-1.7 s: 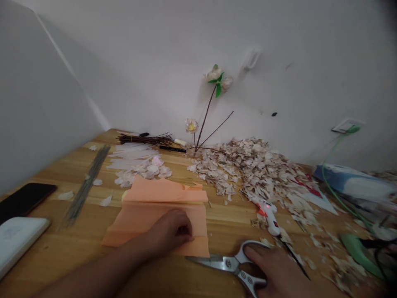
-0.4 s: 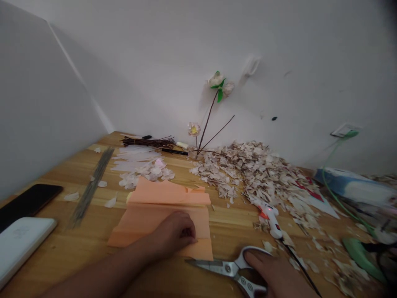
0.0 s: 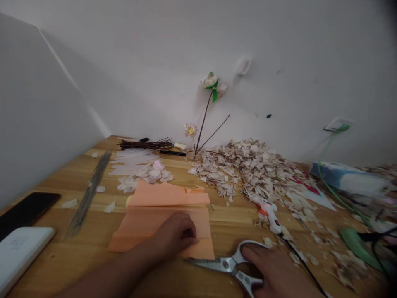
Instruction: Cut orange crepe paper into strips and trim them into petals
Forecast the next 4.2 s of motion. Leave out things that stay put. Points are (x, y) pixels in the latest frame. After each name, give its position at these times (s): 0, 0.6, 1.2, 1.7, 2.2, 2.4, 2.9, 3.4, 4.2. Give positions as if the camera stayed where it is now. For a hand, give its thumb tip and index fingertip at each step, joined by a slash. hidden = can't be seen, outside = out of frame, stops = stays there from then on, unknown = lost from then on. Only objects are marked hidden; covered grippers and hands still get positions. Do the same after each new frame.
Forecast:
white-handled scissors: (229, 267) (226, 267) (222, 265) (218, 265) (220, 269) (218, 268) (213, 265) (212, 267) (232, 254)
left hand: (196, 243)/(194, 240) (196, 244)/(194, 240) (196, 241)/(194, 239) (196, 243)/(193, 240) (196, 243)/(194, 240) (196, 242)/(194, 239) (196, 242)/(193, 239) (197, 242)/(193, 239) (174, 247)/(176, 238)

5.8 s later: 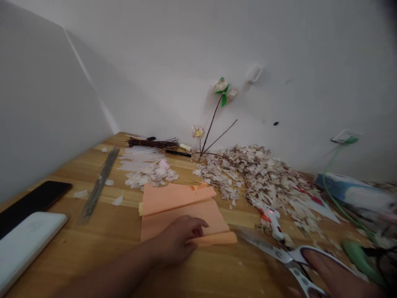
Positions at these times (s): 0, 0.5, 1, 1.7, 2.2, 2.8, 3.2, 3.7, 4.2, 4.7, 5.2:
white-handled scissors: (279, 249) (289, 257) (251, 252) (222, 256) (220, 258) (222, 260) (222, 262) (217, 260) (217, 264) (210, 261) (211, 264)
left hand: (193, 245)/(208, 229) (196, 240)/(205, 220) (193, 241)/(208, 229) (179, 250)/(200, 247) (182, 256)/(196, 247) (181, 254)/(195, 247) unknown

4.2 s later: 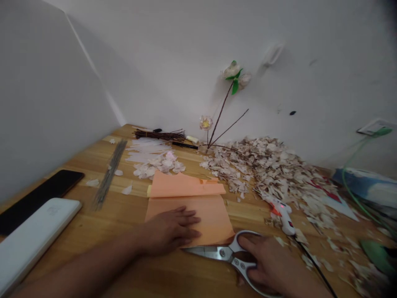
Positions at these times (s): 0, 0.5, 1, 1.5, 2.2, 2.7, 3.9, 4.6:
white-handled scissors: (224, 253) (216, 250) (217, 253) (228, 248) (226, 244) (219, 244) (224, 248) (241, 249)
left hand: (189, 243)/(203, 236) (190, 243)/(203, 236) (190, 243)/(203, 236) (201, 232)/(210, 224) (178, 235)/(192, 229) stops
right hand: (249, 268)/(243, 260) (242, 266)/(235, 255) (245, 268)/(238, 259) (251, 263)/(245, 254) (246, 258)/(239, 244) (234, 256)/(235, 244) (244, 261)/(241, 254) (260, 268)/(258, 258)

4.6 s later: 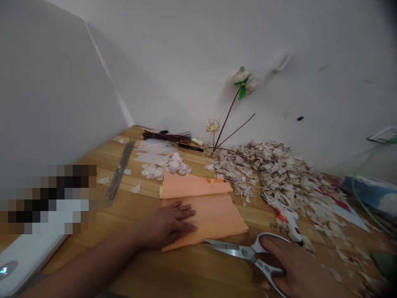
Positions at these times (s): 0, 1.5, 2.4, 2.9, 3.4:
white-handled scissors: (246, 252) (216, 250) (210, 250) (209, 252) (206, 252)
right hand: (266, 272)/(264, 262) (230, 277)/(235, 252) (225, 271)/(228, 252) (226, 270)/(229, 254) (221, 282)/(224, 253)

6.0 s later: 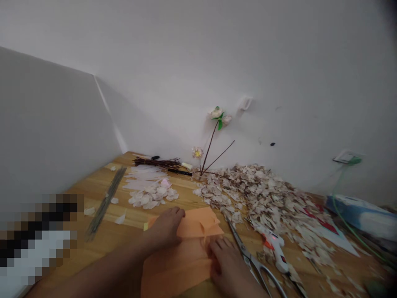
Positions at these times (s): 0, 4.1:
orange crepe paper sheet: (182, 250) (150, 156)
left hand: (177, 238)/(184, 220) (172, 193)/(180, 196)
right hand: (220, 268)/(208, 258) (202, 229)/(204, 213)

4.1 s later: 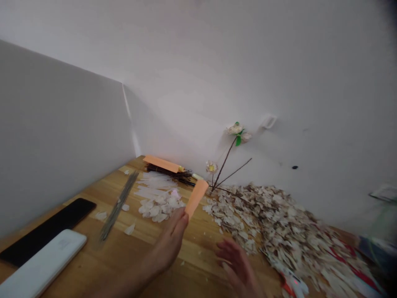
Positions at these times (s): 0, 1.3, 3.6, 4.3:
orange crepe paper strip: (195, 199) (194, 254) stops
left hand: (188, 214)/(195, 216) (192, 233)/(200, 239) (195, 237)/(195, 246) (193, 236)/(194, 247)
right hand: (217, 260)/(217, 238) (193, 258)/(189, 266) (198, 249)/(195, 263) (196, 250)/(194, 261)

